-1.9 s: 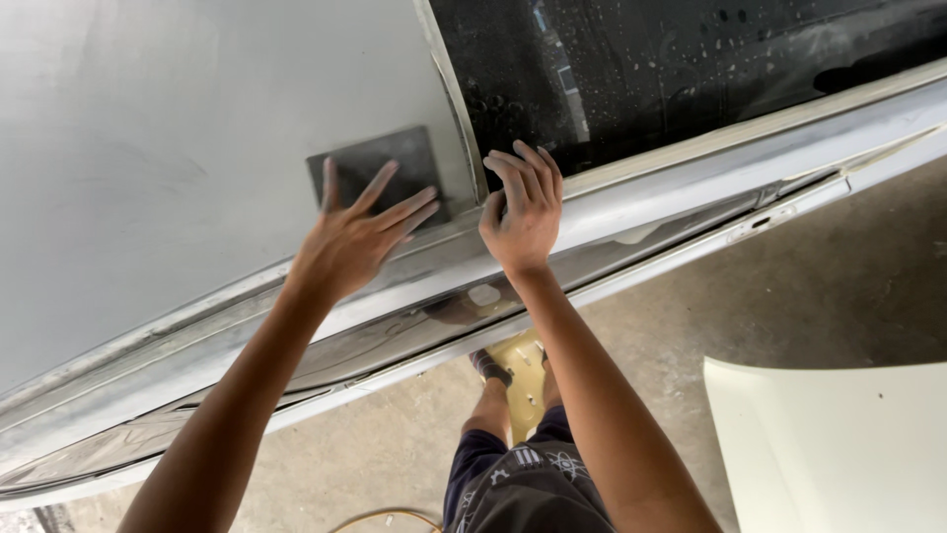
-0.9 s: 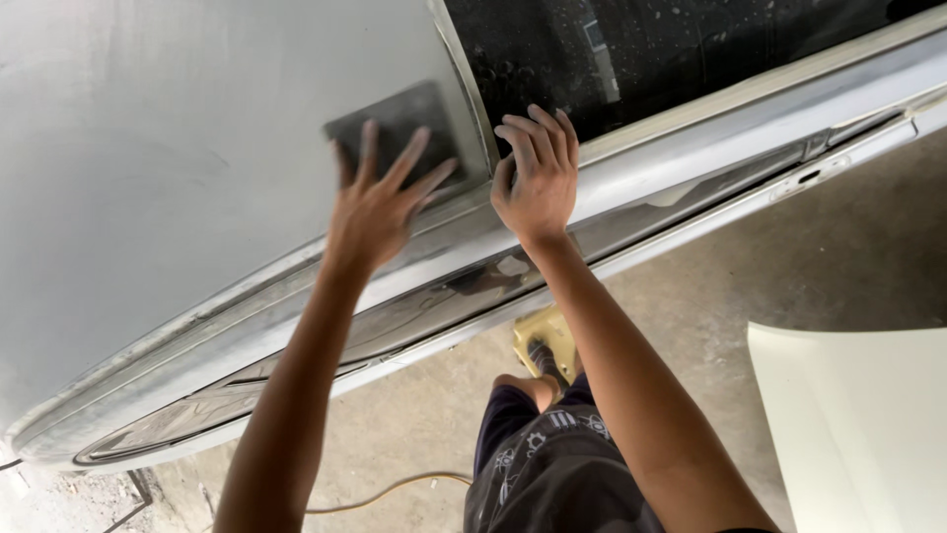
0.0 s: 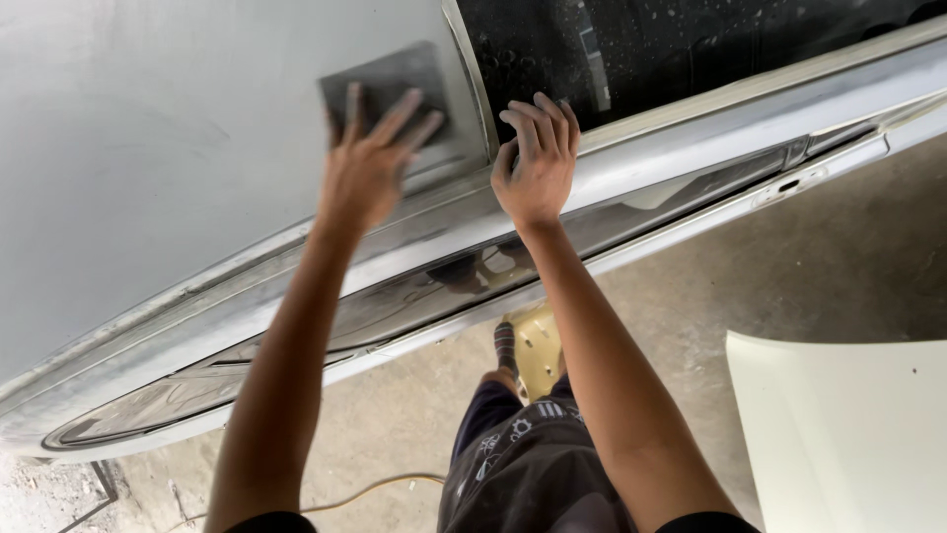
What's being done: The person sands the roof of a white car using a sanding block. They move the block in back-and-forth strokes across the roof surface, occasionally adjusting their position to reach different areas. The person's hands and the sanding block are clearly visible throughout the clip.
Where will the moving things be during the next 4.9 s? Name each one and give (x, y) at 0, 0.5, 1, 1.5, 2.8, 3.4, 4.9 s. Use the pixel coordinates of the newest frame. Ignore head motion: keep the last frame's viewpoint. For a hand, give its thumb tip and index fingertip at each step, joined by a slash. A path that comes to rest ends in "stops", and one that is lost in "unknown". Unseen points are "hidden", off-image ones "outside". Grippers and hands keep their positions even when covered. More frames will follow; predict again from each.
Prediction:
dark gray square sanding pad: (385, 101) (316, 114) (222, 83) (224, 56) hidden (397, 111) (402, 117)
left hand: (396, 155)/(415, 111) (368, 153)/(381, 105) (290, 94)/(267, 49) (314, 69)/(286, 19) unknown
right hand: (518, 131)/(503, 102) (520, 129)/(504, 101) (522, 136)/(507, 101) (523, 145)/(505, 118) (520, 136)/(501, 112) (490, 133)/(494, 97) (505, 126)/(501, 92)

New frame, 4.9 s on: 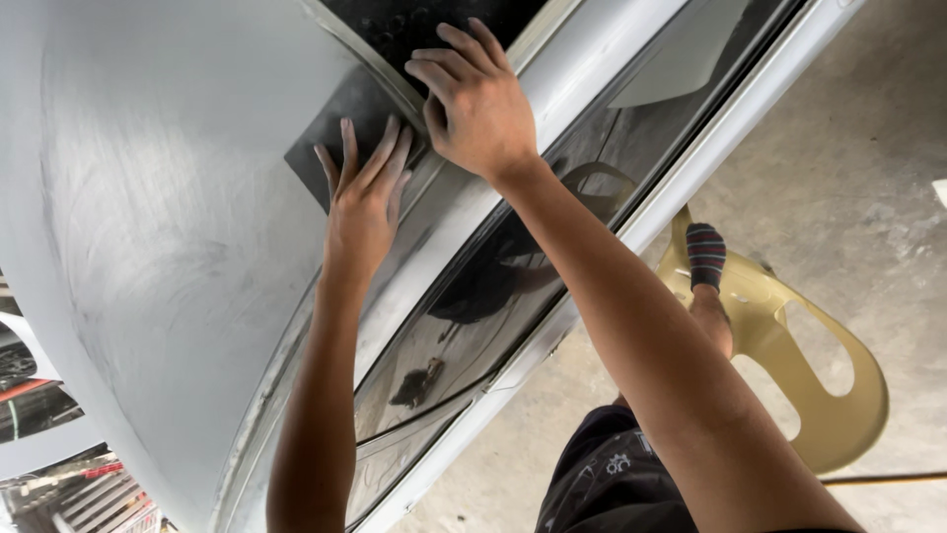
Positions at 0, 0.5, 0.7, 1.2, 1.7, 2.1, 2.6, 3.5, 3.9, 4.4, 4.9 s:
dark gray square sanding pad: (349, 145) (345, 135) (361, 149) (352, 134) (354, 142) (336, 217) (307, 262) (273, 136) (270, 177) (287, 106) (288, 99)
left hand: (400, 174)/(401, 131) (407, 157)/(405, 119) (400, 180)/(406, 143) (389, 194)/(399, 155) (400, 190)/(401, 145) (363, 246)/(332, 217) (321, 293)/(288, 271) (271, 399)/(242, 397) (276, 406)/(241, 401) (282, 408)/(259, 406) unknown
right hand: (439, 91)/(413, 60) (435, 90)/(411, 58) (435, 89)/(414, 59) (438, 92)/(418, 65) (448, 83)/(425, 67) (436, 79)/(402, 64) (352, 281)/(291, 270) (276, 181)/(241, 149) (291, 217)/(261, 191) (314, 139)/(280, 112) (305, 129)/(270, 94)

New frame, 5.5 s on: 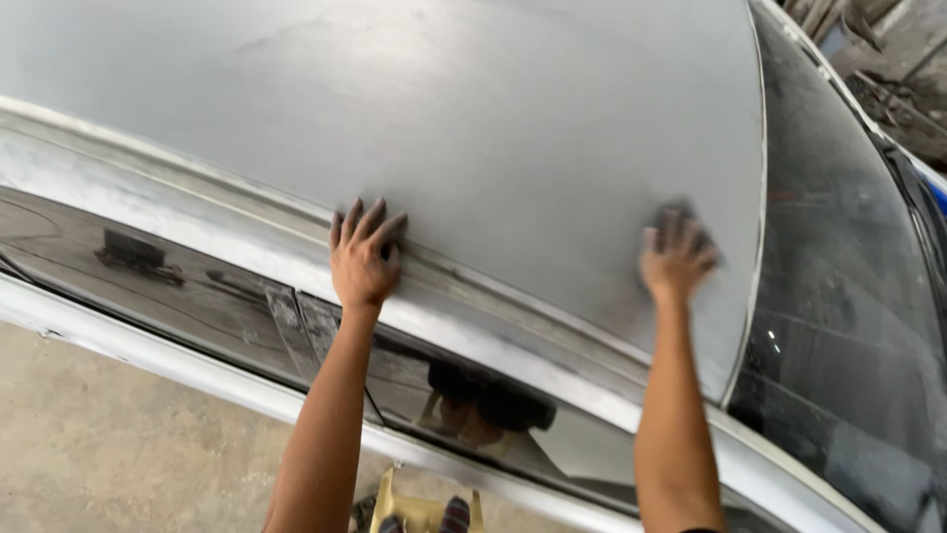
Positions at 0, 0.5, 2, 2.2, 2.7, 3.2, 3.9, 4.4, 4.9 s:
dark gray square sanding pad: (679, 240) (640, 190) (706, 125) (506, 92) (464, 70) (482, 43) (383, 89) (219, 196) (365, 141)
left hand: (388, 244)/(402, 217) (383, 243)/(394, 215) (405, 275)/(421, 231) (409, 277)/(423, 234) (411, 268)/(425, 230) (414, 271)/(426, 231) (418, 269)/(426, 229) (413, 261)/(423, 232) (410, 251)/(417, 219)
right hand: (630, 230)/(656, 207) (593, 190)/(618, 165) (658, 99)/(675, 91) (504, 120)/(501, 95) (458, 90)/(457, 60) (459, 63)/(465, 37) (384, 105)/(374, 74) (233, 215)/(189, 196) (357, 163)/(338, 132)

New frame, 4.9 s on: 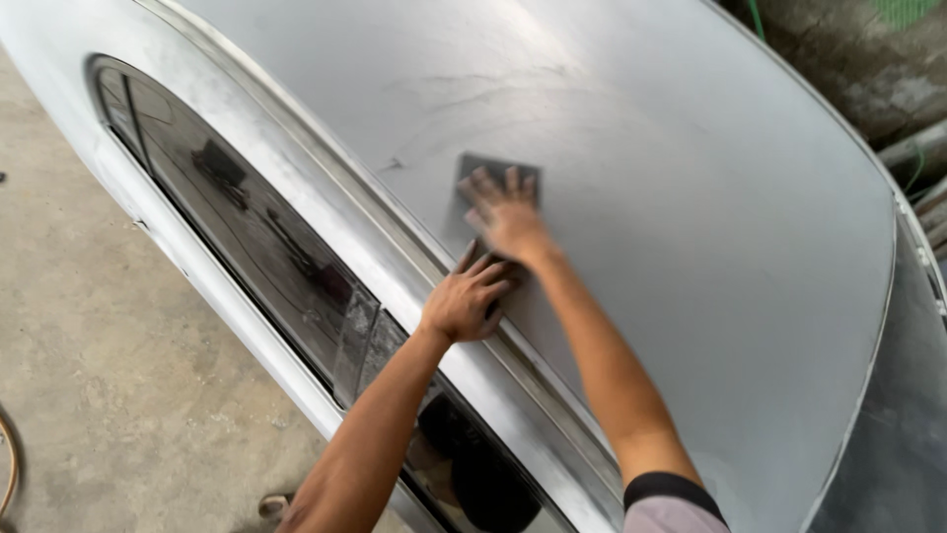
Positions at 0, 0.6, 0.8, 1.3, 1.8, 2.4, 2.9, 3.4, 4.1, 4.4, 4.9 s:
dark gray square sanding pad: (499, 192) (651, 156) (452, 157) (440, 152) (454, 138) (437, 118) (653, 296) (632, 305) (720, 231) (526, 164) (594, 183)
left hand: (495, 310)/(515, 285) (442, 261)/(472, 237) (441, 267)/(470, 243) (434, 269)/(467, 242) (438, 267)/(467, 239) (439, 246)/(464, 227) (453, 223)/(480, 206) (472, 226)/(484, 205) (443, 239)/(459, 219) (435, 249)/(455, 227) (429, 249)/(451, 227)
right hand: (483, 208)/(479, 174) (608, 139)/(627, 124) (454, 170)/(450, 133) (448, 170)/(439, 137) (456, 151)/(456, 120) (442, 139)/(449, 128) (646, 309)/(697, 301) (634, 320)/(637, 277) (678, 214)/(686, 199) (533, 166)/(540, 141) (586, 199)/(594, 172)

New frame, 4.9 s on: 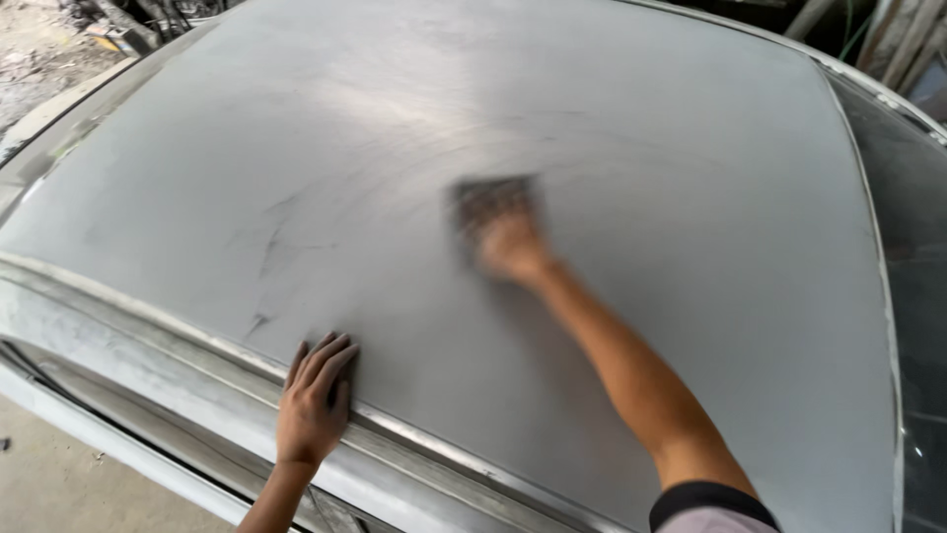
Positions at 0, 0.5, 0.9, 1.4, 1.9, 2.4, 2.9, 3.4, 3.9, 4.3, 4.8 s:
dark gray square sanding pad: (496, 213) (645, 218) (731, 219) (654, 199) (610, 165) (521, 142) (430, 166) (312, 243) (554, 397) (494, 382) (611, 430)
left hand: (342, 378)/(353, 344) (342, 375)/(353, 344) (344, 374)/(355, 344) (350, 366)/(356, 340) (370, 365)/(371, 339) (374, 368)/(377, 343) (369, 362)/(372, 339) (365, 358)/(370, 336) (354, 339)/(354, 322) (360, 341)/(359, 323) (350, 355)/(361, 339)
right hand: (495, 233)/(490, 203) (622, 234)/(630, 207) (668, 205)/(687, 183) (592, 189)/(608, 165) (545, 156)/(557, 134) (453, 148)/(463, 124) (372, 186)/(381, 153) (316, 272)/(289, 238) (548, 441)/(527, 394) (489, 435)/(473, 392) (594, 479)/(597, 432)

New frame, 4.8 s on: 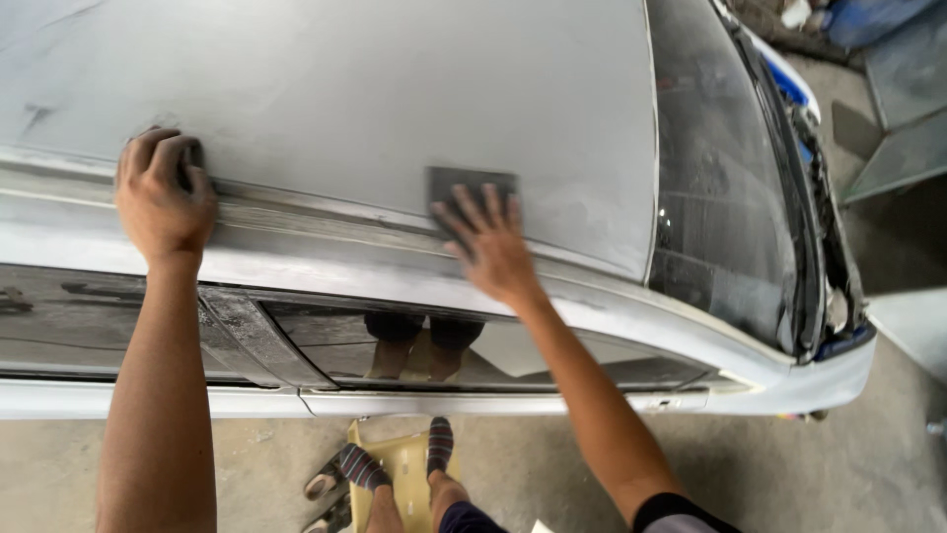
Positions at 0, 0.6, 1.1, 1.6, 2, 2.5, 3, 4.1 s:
dark gray square sanding pad: (473, 203) (593, 230) (616, 214) (579, 168) (618, 162) (603, 122) (590, 74) outside
left hand: (182, 168)/(191, 147) (303, 185)/(319, 161) (323, 215)/(344, 189) (318, 226)/(339, 198) (320, 225)/(337, 196) (319, 221)/(338, 189) (319, 226)/(341, 192) (343, 225)/(353, 185)
right hand: (466, 247)/(462, 209) (551, 246)/(550, 212) (555, 231)/(556, 195) (531, 194)/(542, 158) (574, 173)/(580, 143) (554, 135)/(563, 105) (543, 81)/(552, 54) (536, 19)/outside

